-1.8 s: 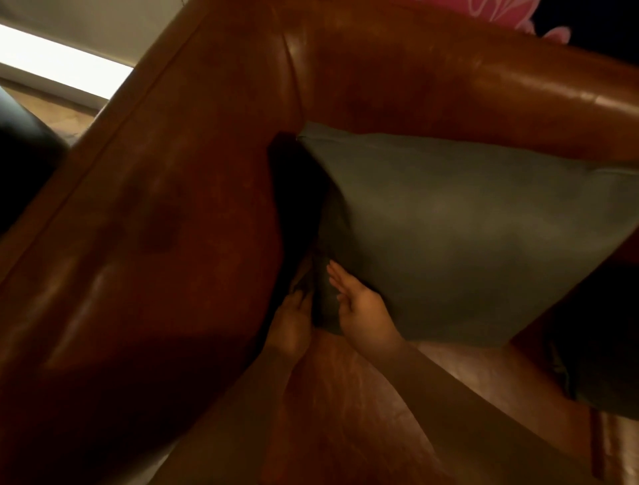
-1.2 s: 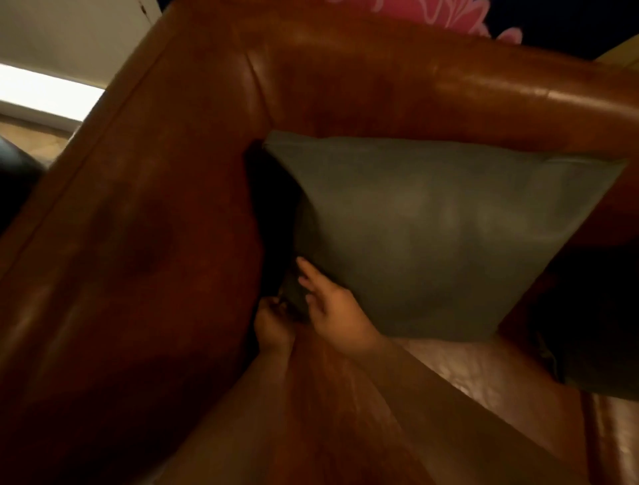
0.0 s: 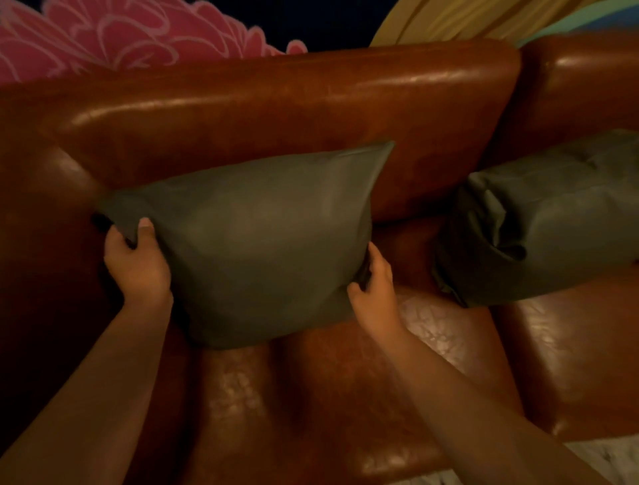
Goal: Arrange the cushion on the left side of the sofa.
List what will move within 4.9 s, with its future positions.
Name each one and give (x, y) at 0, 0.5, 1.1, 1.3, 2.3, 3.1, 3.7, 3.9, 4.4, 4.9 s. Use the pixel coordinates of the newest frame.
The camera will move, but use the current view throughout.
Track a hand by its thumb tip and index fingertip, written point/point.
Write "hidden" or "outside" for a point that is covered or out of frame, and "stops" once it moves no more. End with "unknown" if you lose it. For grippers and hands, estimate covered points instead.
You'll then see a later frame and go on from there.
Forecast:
gray-green square cushion: (262, 247) (256, 242) (262, 235) (262, 232) (254, 238) (255, 228) (258, 226) (259, 228) (264, 231) (282, 251)
left hand: (141, 217)/(132, 214) (384, 236)/(390, 219) (380, 278)/(375, 273) (378, 265)/(375, 267) (376, 278)/(375, 279) (378, 267)/(376, 269) (381, 268)/(378, 270) (381, 269)/(377, 270) (382, 271)/(379, 271) (300, 212)/(313, 197)
right hand: (354, 285)/(368, 243) (373, 330)/(371, 302) (379, 291)/(375, 286) (390, 293)/(380, 289) (351, 317)/(357, 321) (387, 311)/(387, 312) (390, 300)/(387, 288) (384, 293)/(384, 288) (374, 305)/(378, 300) (404, 290)/(396, 280)

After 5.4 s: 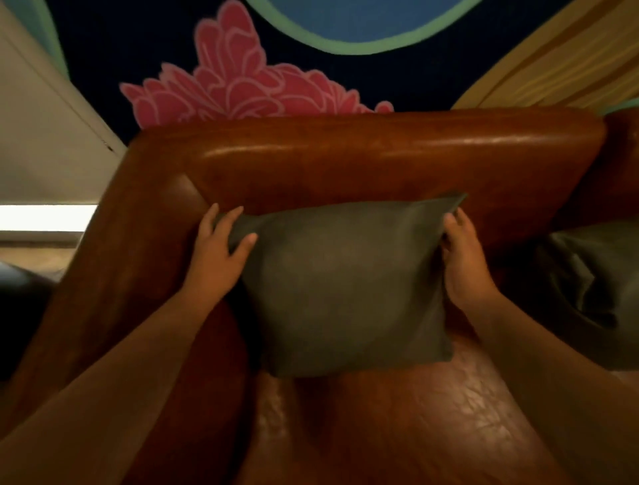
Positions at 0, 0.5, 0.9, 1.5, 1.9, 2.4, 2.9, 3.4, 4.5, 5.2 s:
gray-green square cushion: (347, 286) (343, 286) (340, 285) (319, 276) (318, 279) (319, 261) (321, 251) (323, 249) (326, 265) (324, 270)
left hand: (251, 233)/(239, 206) (235, 237)/(240, 235) (231, 236)/(239, 241) (184, 237)/(185, 243) (303, 271)/(280, 232) (310, 244)/(304, 211) (312, 234)/(307, 203) (313, 230)/(308, 200) (206, 220)/(192, 196) (191, 217)/(193, 213)
right hand: (444, 214)/(447, 206) (430, 244)/(427, 226) (415, 238)/(412, 244) (468, 232)/(469, 242) (329, 260)/(335, 221) (326, 241)/(330, 204) (327, 230)/(330, 194) (326, 226)/(329, 190) (453, 198)/(467, 182) (429, 217)/(429, 214)

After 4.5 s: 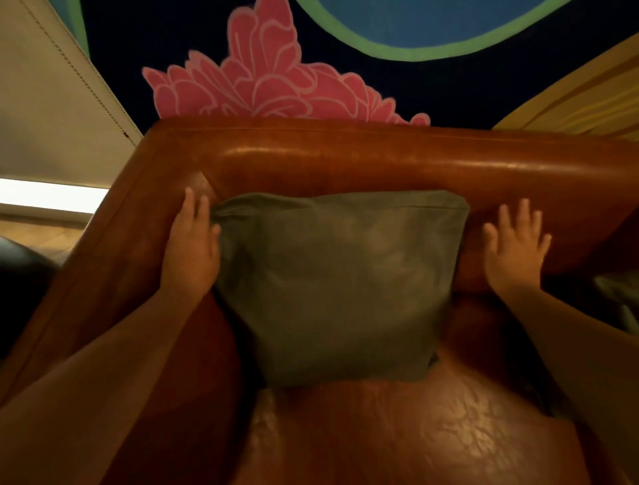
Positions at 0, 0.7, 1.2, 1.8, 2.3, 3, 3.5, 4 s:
gray-green square cushion: (341, 285) (339, 290) (343, 291) (341, 294) (342, 293) (335, 294) (343, 298) (345, 300)
left hand: (218, 224)/(206, 197) (202, 220)/(205, 215) (216, 223)/(223, 204) (188, 247)/(194, 238) (216, 259)/(220, 262) (210, 269)/(216, 263) (213, 266)/(219, 267) (219, 226)/(223, 235)
right hand: (488, 227)/(503, 210) (458, 244)/(459, 241) (476, 212)/(473, 189) (508, 217)/(500, 213) (463, 262)/(466, 264) (447, 274)/(449, 282) (499, 290)/(497, 293) (479, 266)/(478, 271)

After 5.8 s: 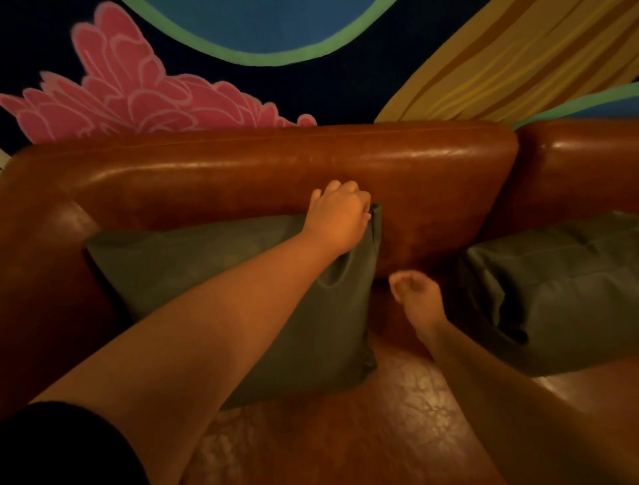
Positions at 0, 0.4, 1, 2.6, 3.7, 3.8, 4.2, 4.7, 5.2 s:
gray-green square cushion: (262, 308) (254, 313) (251, 309) (254, 308) (287, 303) (283, 306) (282, 303) (239, 317) (256, 306)
left hand: (369, 208)/(364, 211) (368, 206)/(364, 208) (361, 205)/(357, 208) (356, 206)/(354, 203) (199, 428)/(185, 399) (199, 410)/(182, 391) (182, 399)/(183, 385) (226, 317)/(207, 275) (219, 297)/(198, 260)
right hand: (391, 284)/(391, 286) (373, 364)/(366, 361) (368, 375)/(365, 364) (376, 386)/(376, 380) unknown

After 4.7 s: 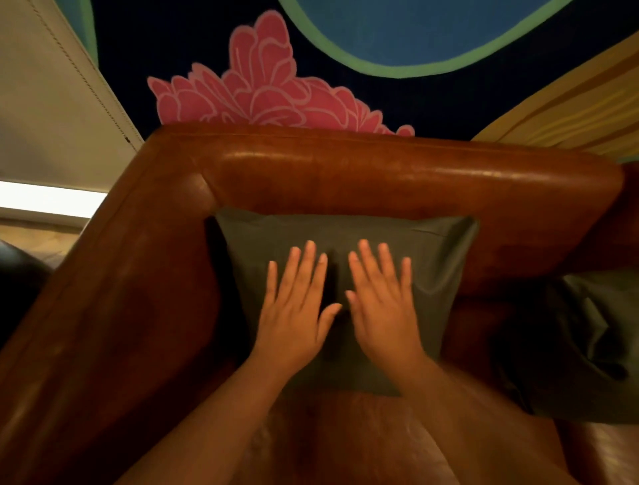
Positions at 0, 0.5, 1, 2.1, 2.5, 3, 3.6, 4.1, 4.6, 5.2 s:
left hand: (333, 297)/(317, 257) (313, 280)/(299, 243) (330, 275)/(310, 238) (245, 250)/(221, 221) (349, 273)/(340, 239) (300, 249)/(282, 221) (217, 224)/(227, 211) (208, 222)/(213, 218) (192, 218)/(197, 206) (303, 283)/(293, 242)
right hand: (354, 284)/(355, 252) (381, 275)/(388, 240) (395, 268)/(402, 226) (460, 252)/(469, 222) (359, 261)/(359, 233) (419, 248)/(427, 220) (474, 235)/(470, 219) (486, 224)/(479, 222) (488, 226)/(480, 221) (367, 279)/(368, 245)

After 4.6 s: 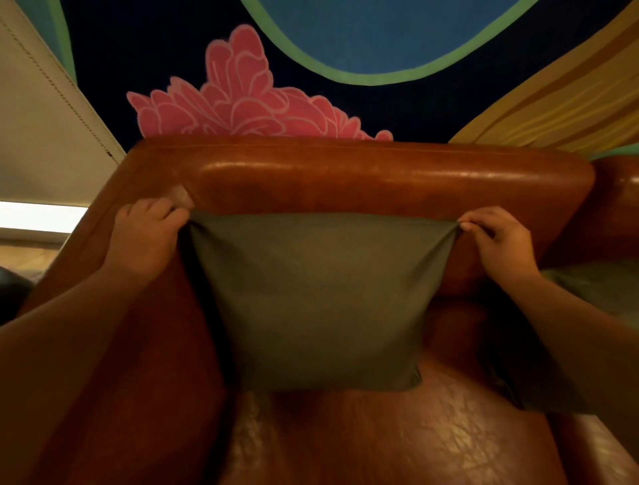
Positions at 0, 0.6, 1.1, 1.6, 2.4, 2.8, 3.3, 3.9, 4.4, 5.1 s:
left hand: (173, 229)/(178, 217) (286, 289)/(275, 249) (302, 274)/(289, 236) (299, 270)/(288, 232) (310, 291)/(303, 251) (255, 252)/(232, 227) (243, 303)/(206, 283) (257, 306)/(227, 278) (258, 279)/(229, 251) (223, 238)/(214, 216)
right hand: (466, 225)/(458, 220) (348, 282)/(349, 249) (349, 262)/(353, 229) (353, 257)/(362, 225) (349, 274)/(349, 241) (420, 249)/(433, 224) (426, 300)/(446, 274) (375, 303)/(390, 271) (409, 264)/(430, 237) (432, 243)/(430, 227)

